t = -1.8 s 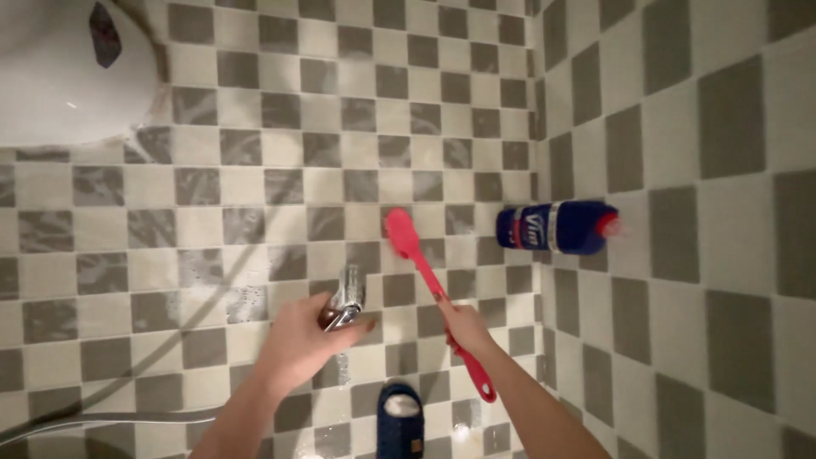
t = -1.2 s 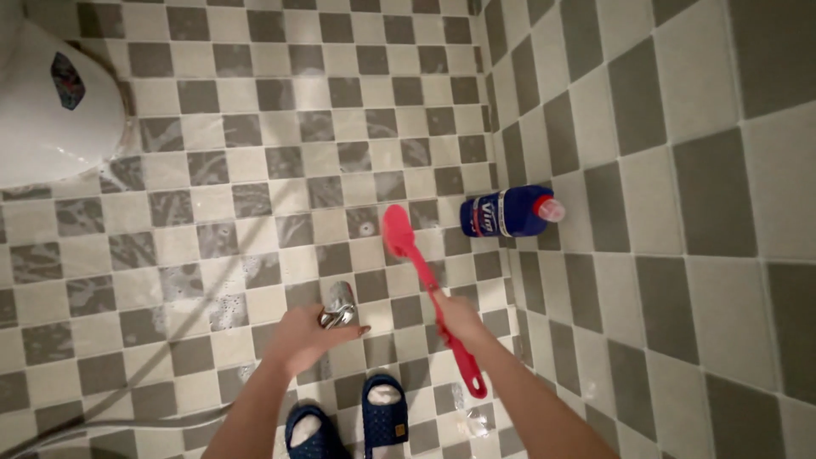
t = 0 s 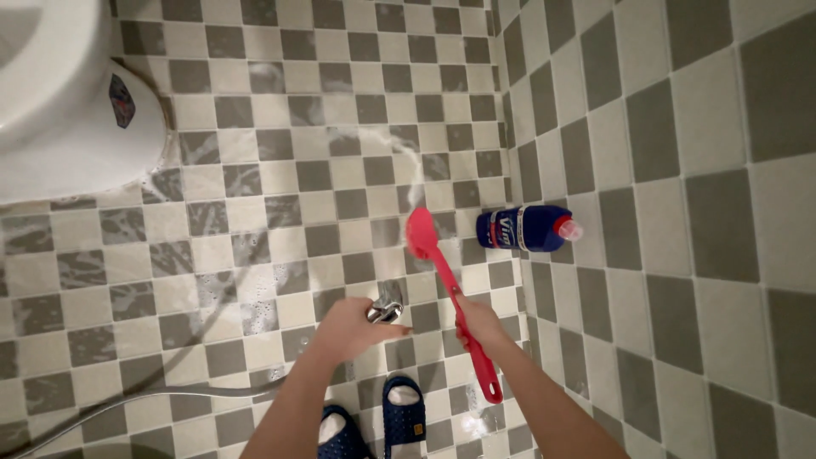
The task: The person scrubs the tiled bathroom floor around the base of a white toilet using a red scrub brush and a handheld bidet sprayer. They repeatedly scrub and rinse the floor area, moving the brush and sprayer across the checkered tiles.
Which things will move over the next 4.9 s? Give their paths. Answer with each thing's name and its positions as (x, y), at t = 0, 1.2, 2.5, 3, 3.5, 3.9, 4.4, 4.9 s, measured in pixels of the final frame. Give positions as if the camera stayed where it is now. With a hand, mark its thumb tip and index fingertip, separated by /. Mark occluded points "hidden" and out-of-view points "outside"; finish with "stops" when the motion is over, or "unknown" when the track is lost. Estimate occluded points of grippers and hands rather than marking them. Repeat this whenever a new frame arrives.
red scrub brush: (451, 288) (425, 279) (423, 291) (401, 270) (401, 276) (401, 245) (414, 235) (414, 237)
chrome bidet sprayer with hose: (385, 306) (357, 279) (350, 286) (331, 288) (328, 297) (338, 296) (349, 295) (342, 292)
left hand: (411, 341)/(377, 339) (383, 305)/(351, 309) (372, 310)/(347, 314) (356, 311)/(329, 314) (355, 322)/(329, 328) (365, 324)/(337, 328) (370, 323)/(345, 326) (366, 315)/(341, 317)
right hand: (453, 290)/(458, 323) (420, 290)/(427, 311) (423, 302)/(428, 328) (404, 287)/(410, 307) (402, 292)/(408, 310) (402, 260)/(408, 279) (416, 245)/(418, 269) (412, 248)/(416, 269)

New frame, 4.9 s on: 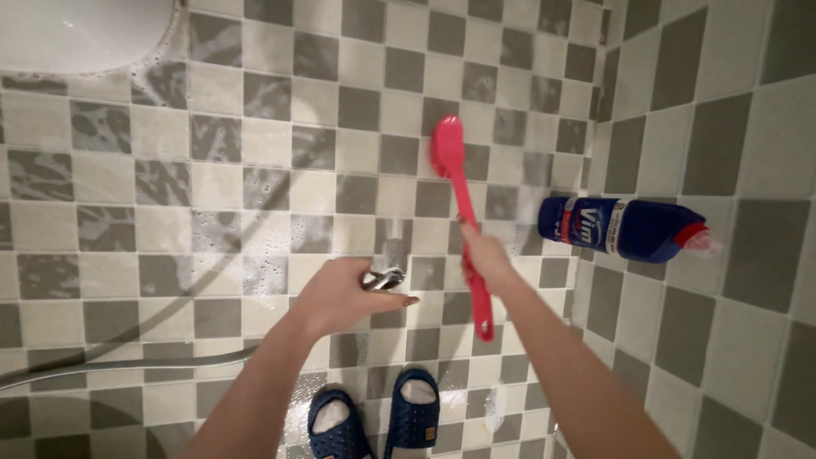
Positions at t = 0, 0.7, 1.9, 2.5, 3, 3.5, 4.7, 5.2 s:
red scrub brush: (467, 212) (427, 257) (430, 275) (486, 380) (489, 372) (485, 329) (409, 213) (417, 215)
chrome bidet sprayer with hose: (385, 274) (350, 263) (335, 292) (324, 369) (321, 402) (270, 401) (285, 235) (314, 249)
left hand: (415, 312)/(377, 306) (379, 303)/(350, 303) (371, 336)/(340, 331) (366, 414)/(320, 412) (365, 447)/(327, 440) outside/(272, 451) (299, 284)/(290, 283) (346, 288)/(328, 291)
right hand: (463, 224)/(461, 252) (424, 270)/(433, 301) (426, 278)/(436, 316) (471, 393)/(480, 419) (486, 422)/(485, 394) (490, 367)/(485, 349) (417, 236)/(412, 204) (418, 243)/(415, 211)

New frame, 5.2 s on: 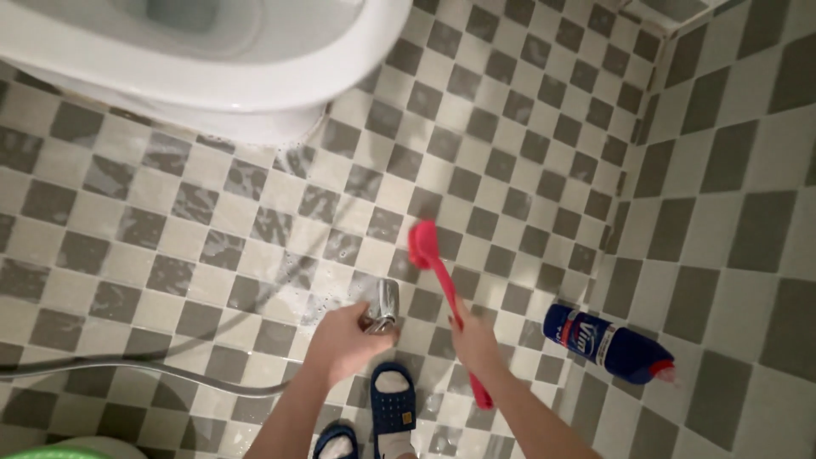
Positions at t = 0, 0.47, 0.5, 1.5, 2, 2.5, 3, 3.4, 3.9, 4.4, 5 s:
red scrub brush: (450, 300) (467, 291) (468, 290) (455, 274) (456, 263) (456, 263) (455, 265) (453, 266) (453, 265) (453, 266) (454, 275)
chrome bidet sprayer with hose: (383, 311) (376, 313) (375, 308) (396, 269) (399, 249) stops
left hand: (400, 345)/(383, 343) (393, 352)/(370, 351) (390, 351)/(368, 351) (416, 312)/(384, 310) (421, 285)/(389, 287) (420, 284)/(388, 287) (425, 284)/(394, 287) (437, 283)/(402, 289) (434, 283)/(403, 286) stops
right hand: (447, 321)/(448, 295) (469, 297)/(469, 286) (471, 298)/(470, 289) (465, 287)/(461, 276) (465, 274)/(460, 262) (462, 273)/(460, 263) (459, 272)/(458, 263) (459, 275)/(457, 266) (458, 272)/(456, 265) (458, 274)/(457, 266) (458, 282)/(456, 272)

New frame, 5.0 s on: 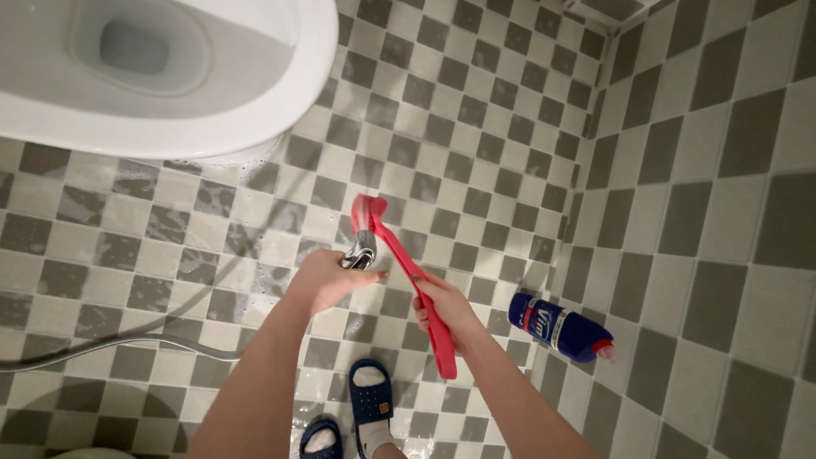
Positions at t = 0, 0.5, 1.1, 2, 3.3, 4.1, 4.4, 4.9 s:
red scrub brush: (412, 273) (414, 273) (448, 300) (531, 408) (624, 390) (620, 359) (617, 382) (585, 402)
chrome bidet sprayer with hose: (361, 254) (355, 252) (356, 273) (422, 374) (536, 382) (538, 375) (529, 385) (480, 397)
left hand: (385, 286)/(358, 290) (382, 281)/(357, 284) (387, 306)/(357, 302) (421, 419)/(396, 404) (534, 425)/(501, 401) (539, 421)/(506, 394) (538, 439)/(502, 412) (496, 457)/(454, 420)
right hand: (414, 280)/(414, 270) (416, 281)/(418, 267) (443, 312)/(449, 293) (527, 420)/(535, 399) (618, 408)/(626, 383) (617, 373)/(625, 349) (615, 401)/(621, 372) (581, 423)/(592, 392)

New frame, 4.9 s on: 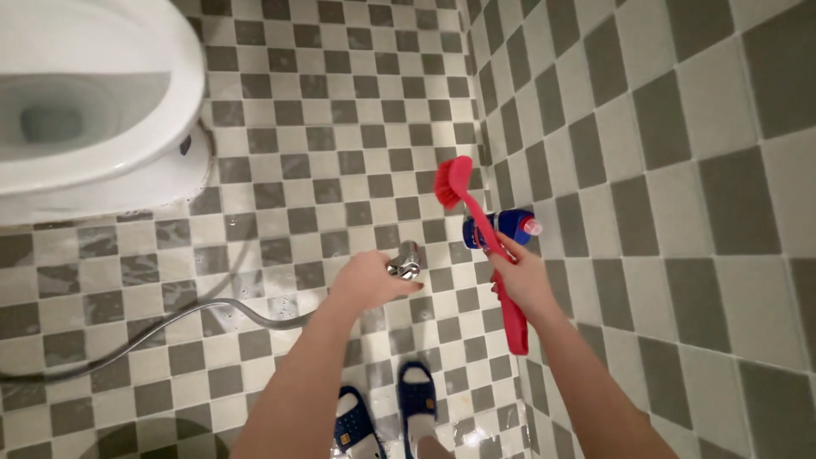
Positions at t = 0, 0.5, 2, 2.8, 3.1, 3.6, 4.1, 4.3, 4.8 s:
red scrub brush: (491, 242) (481, 248) (476, 246) (477, 244) (479, 238) (474, 228) (458, 215) (453, 212) (451, 211)
chrome bidet sprayer with hose: (404, 264) (387, 274) (394, 264) (383, 253) (394, 242) (380, 211) (357, 203) (349, 198) (335, 188)
left hand: (425, 297)/(396, 293) (405, 305)/(380, 305) (416, 298)/(386, 297) (410, 284)/(381, 289) (422, 274)/(392, 278) (414, 234)/(378, 248) (390, 225)/(360, 240) (378, 222)/(350, 236) (373, 208)/(344, 227)
right hand: (490, 255)/(497, 236) (478, 262)/(485, 244) (475, 260)/(480, 240) (475, 255)/(479, 235) (476, 251)/(480, 232) (473, 242)/(477, 224) (455, 226)/(458, 207) (450, 224)/(453, 201) (450, 225)/(452, 199)

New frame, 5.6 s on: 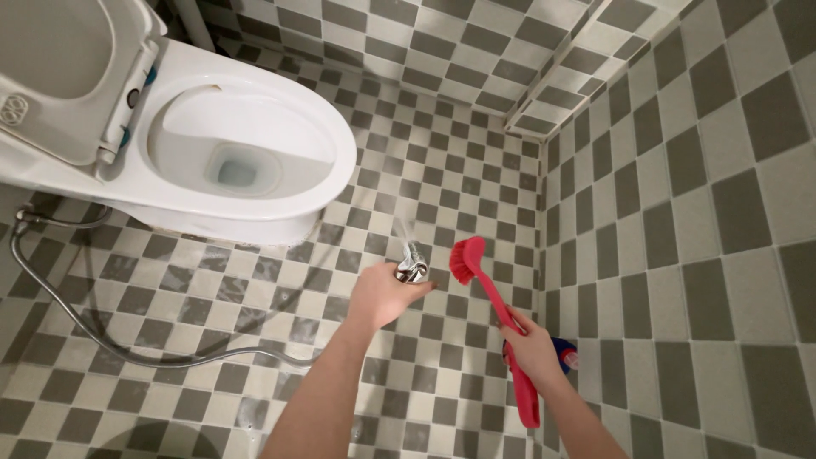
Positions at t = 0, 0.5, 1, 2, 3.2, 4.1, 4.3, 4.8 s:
red scrub brush: (504, 316) (503, 316) (509, 316) (512, 321) (532, 335) (549, 346) stops
chrome bidet sprayer with hose: (411, 265) (427, 269) (421, 259) (432, 260) (471, 313) (500, 313) (501, 311) (512, 303)
left hand: (433, 286)/(405, 299) (448, 292)/(426, 300) (442, 280)/(415, 292) (461, 286)/(435, 291) (488, 346)/(462, 344) (516, 349)/(485, 342) (519, 346)/(489, 341) (534, 338)/(502, 334)
right hand: (502, 329)/(505, 308) (500, 329)/(503, 308) (507, 328)/(510, 308) (508, 332)/(513, 315) (528, 346)/(532, 329) (543, 353)/(551, 341) stops

